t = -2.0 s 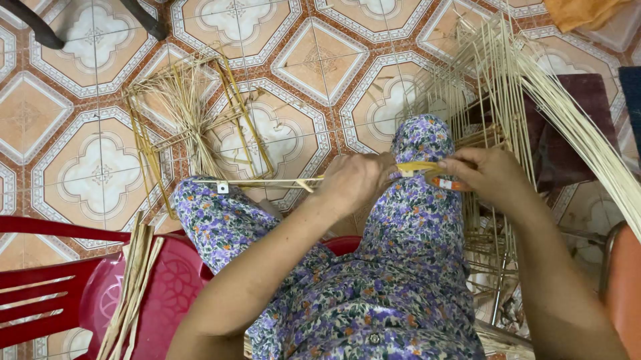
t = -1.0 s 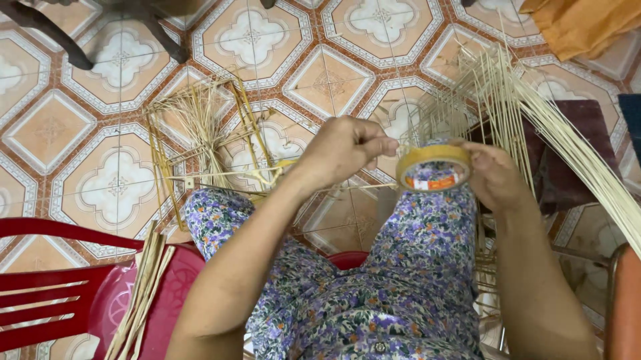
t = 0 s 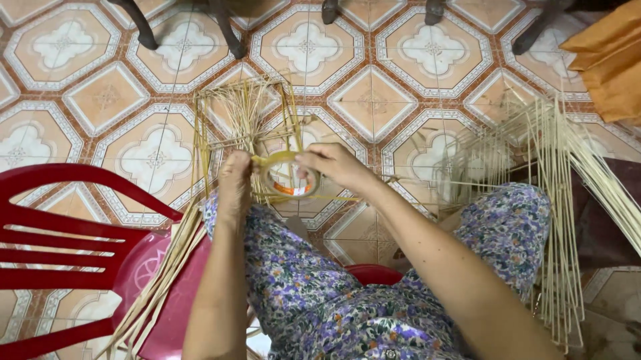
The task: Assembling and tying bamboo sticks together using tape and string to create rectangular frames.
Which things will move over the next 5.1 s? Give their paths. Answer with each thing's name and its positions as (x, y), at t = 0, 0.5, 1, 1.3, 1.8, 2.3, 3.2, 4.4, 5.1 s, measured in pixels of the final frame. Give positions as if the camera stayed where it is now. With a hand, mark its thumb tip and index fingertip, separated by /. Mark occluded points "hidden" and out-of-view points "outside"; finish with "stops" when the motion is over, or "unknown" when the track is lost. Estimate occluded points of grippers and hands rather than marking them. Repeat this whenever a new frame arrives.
roll of yellow tape: (290, 175) (296, 187) (296, 190) (288, 198) (286, 202) (391, 185) (506, 190) (481, 186) (469, 192)
thin rectangular frame with mounting tabs: (325, 197) (325, 197) (325, 197) (325, 197) (325, 197) (325, 197) (325, 197) (370, 182) (357, 188)
left hand: (244, 154)/(250, 161) (263, 169)/(272, 170) (269, 175)/(273, 178) (264, 184)/(266, 183) (262, 196)/(263, 192) (255, 197)/(257, 193) (251, 191)/(250, 187) (353, 184)/(346, 180) (431, 185)/(430, 182)
right hand: (296, 161)/(297, 172) (302, 174)/(302, 184) (304, 180)/(305, 187) (298, 192)/(297, 196) (294, 197)/(293, 198) (384, 182)/(381, 188) (490, 187)/(495, 186) (469, 182)/(474, 188) (463, 187)/(466, 188)

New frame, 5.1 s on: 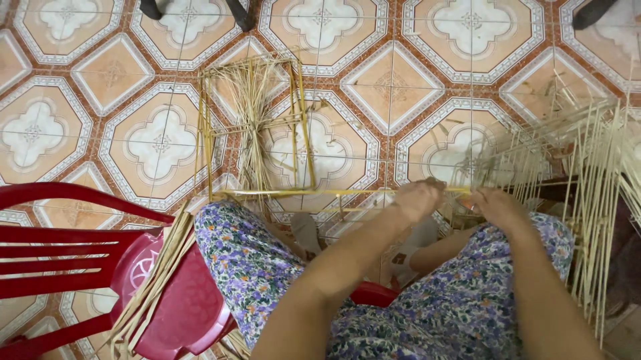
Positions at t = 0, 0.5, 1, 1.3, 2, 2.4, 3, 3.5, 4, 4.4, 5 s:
roll of yellow tape: (481, 199) (522, 195) (603, 178) (568, 172) (370, 170) (323, 212) (314, 207) (320, 209) (532, 197) (558, 215) (533, 215)
thin rectangular frame with mounting tabs: (343, 200) (336, 192) (342, 176) (350, 180) (356, 228) stops
left hand: (434, 194)/(434, 189) (461, 202)/(468, 205) (518, 244)/(519, 236) (475, 225)/(472, 226) (290, 177)/(288, 198) (255, 214)/(264, 206) (265, 221)/(273, 221) (259, 216)/(263, 222) (251, 219)/(252, 229) (247, 218)/(250, 226) (253, 225)/(258, 220)
right hand: (474, 193)/(478, 193) (522, 194)/(519, 197) (622, 183)/(617, 188) (591, 188)/(581, 188) (423, 162)/(394, 170) (365, 214)/(353, 221) (336, 192)/(331, 203) (352, 199)/(339, 205) (557, 182)/(549, 183) (544, 211)/(543, 205) (518, 210)/(525, 205)

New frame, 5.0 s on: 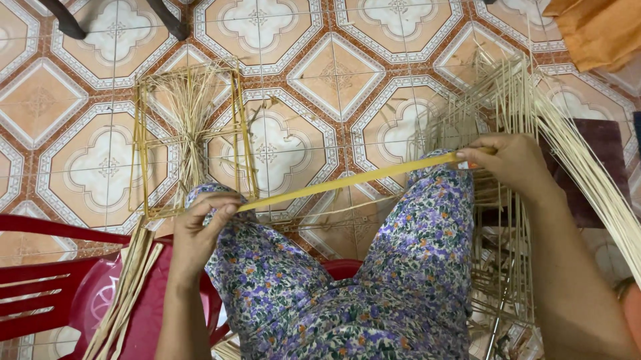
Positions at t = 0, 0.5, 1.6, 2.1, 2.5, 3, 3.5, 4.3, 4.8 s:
roll of yellow tape: (479, 158) (477, 154) (294, 151) (260, 193) (255, 201) (256, 205) (258, 203) (256, 192) (250, 192)
thin rectangular frame with mounting tabs: (340, 209) (349, 191) (308, 193) (321, 198) (329, 204) (331, 204) (331, 200) (329, 195) (325, 195)
left hand: (232, 205)/(236, 201) (368, 177)/(367, 173) (252, 157)/(256, 173) (233, 202)/(238, 203) (229, 211)/(230, 205) (230, 218)/(232, 210) (232, 215)/(229, 208) (229, 199)/(224, 199) (226, 199)/(221, 198)
right hand: (466, 156)/(471, 151) (464, 155)/(473, 149) (314, 153)/(313, 154) (264, 195)/(271, 195) (251, 204)/(264, 199) (255, 203)/(271, 202) (260, 198)/(267, 199) (256, 190)/(266, 192) (251, 184)/(265, 189)

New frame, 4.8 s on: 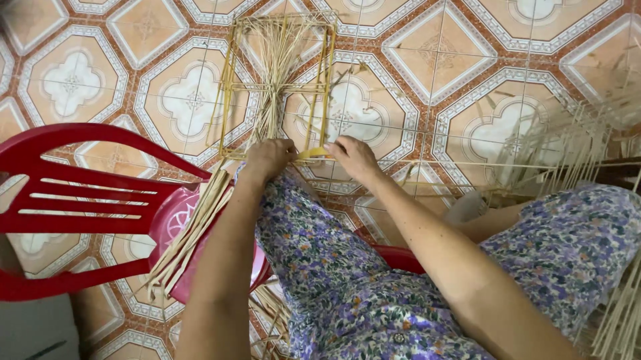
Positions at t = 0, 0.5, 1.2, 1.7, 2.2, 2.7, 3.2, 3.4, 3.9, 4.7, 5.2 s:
roll of yellow tape: (322, 153) (319, 149) (314, 149) (308, 155) (310, 157) (508, 147) (583, 173) (576, 173) (573, 171) (557, 179) (538, 169)
thin rectangular frame with mounting tabs: (396, 174) (394, 174) (398, 175) (389, 181) (386, 181) (387, 174) (414, 166) (411, 167) (413, 163) (410, 166) (395, 159)
left hand: (296, 155)/(290, 153) (294, 151)/(289, 150) (289, 146)/(283, 144) (285, 150)/(283, 147) (282, 157)/(281, 156) (287, 145)/(284, 142) (286, 139)/(282, 137) (288, 139)/(283, 137) (304, 139)/(306, 127) (424, 147)/(413, 141) (503, 163)/(508, 157)
right hand: (325, 145)/(337, 153) (324, 142)/(334, 150) (317, 146)/(324, 151) (319, 153)/(328, 152) (321, 155)/(327, 158) (509, 149)/(506, 148) (562, 170)/(573, 168) (555, 170)/(567, 168) (554, 168)/(563, 166) (547, 168)/(549, 171) (531, 163)/(534, 164)

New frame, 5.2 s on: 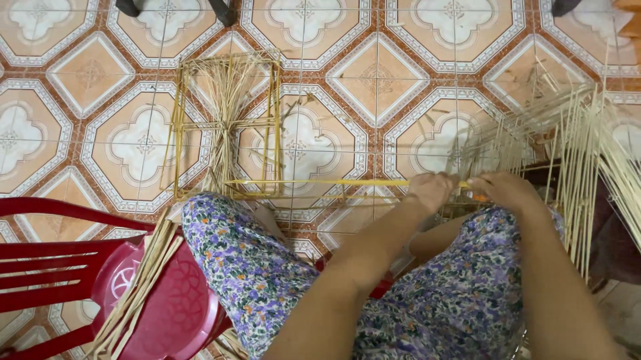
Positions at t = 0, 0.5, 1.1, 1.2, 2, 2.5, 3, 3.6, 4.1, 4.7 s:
roll of yellow tape: (480, 189) (583, 188) (311, 208) (299, 212) (492, 237) (493, 236) (493, 233) (489, 228) (473, 225) (464, 216)
thin rectangular frame with mounting tabs: (349, 190) (350, 191) (376, 258) (376, 258) (373, 256) (372, 266) (374, 265) (380, 258) (381, 247) (373, 237)
left hand: (445, 187)/(449, 181) (470, 199)/(474, 205) (270, 202)/(279, 216) (259, 206)/(269, 211) (255, 213)/(262, 212) (254, 213)/(262, 205) (334, 242)/(336, 230) (365, 246)/(390, 230) (405, 238)/(398, 229) (435, 239)/(449, 227)
right hand: (472, 184)/(477, 183) (601, 178)/(586, 181) (354, 218)/(332, 208) (339, 216)/(319, 206) (496, 252)/(491, 227) (458, 274)/(459, 252) (452, 275)/(454, 253) (447, 266)/(454, 253) (437, 249)/(442, 230) (585, 237)/(586, 231)

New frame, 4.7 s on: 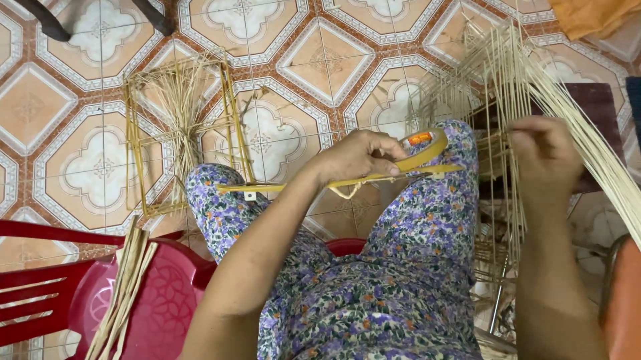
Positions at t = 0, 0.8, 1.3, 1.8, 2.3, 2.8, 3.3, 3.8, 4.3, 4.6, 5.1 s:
roll of yellow tape: (417, 150) (407, 155) (401, 153) (403, 148) (405, 142) (408, 140) (365, 113) (355, 106) (347, 103) (349, 96) (169, 184)
thin rectangular frame with mounting tabs: (343, 183) (336, 190) (332, 189) (336, 187) (337, 185) (338, 184) (337, 181) (337, 181) (337, 181) (341, 181) (332, 170)
black-handled scissors: hidden hidden (587, 218) (600, 233) (455, 217) (434, 200) (560, 186) (564, 188) hidden hidden hidden
left hand: (398, 176)/(407, 164) (385, 177)/(396, 164) (381, 177)/(393, 162) (384, 174)/(396, 158) (383, 172)/(396, 154) (385, 172)/(395, 152) (364, 152)/(364, 131) (354, 142)/(351, 123) (347, 139)/(344, 119) (350, 132)/(344, 111) (193, 224)/(177, 202)
right hand: (513, 142)/(513, 136) (540, 185)/(567, 183) (585, 215)/(584, 219) (595, 290)/(596, 243) (473, 254)/(457, 202) (447, 225)/(432, 187) (558, 210)/(552, 193) (565, 191)/(574, 183) (562, 167)/(568, 160) (390, 186)/(381, 168) (338, 183)/(331, 164)

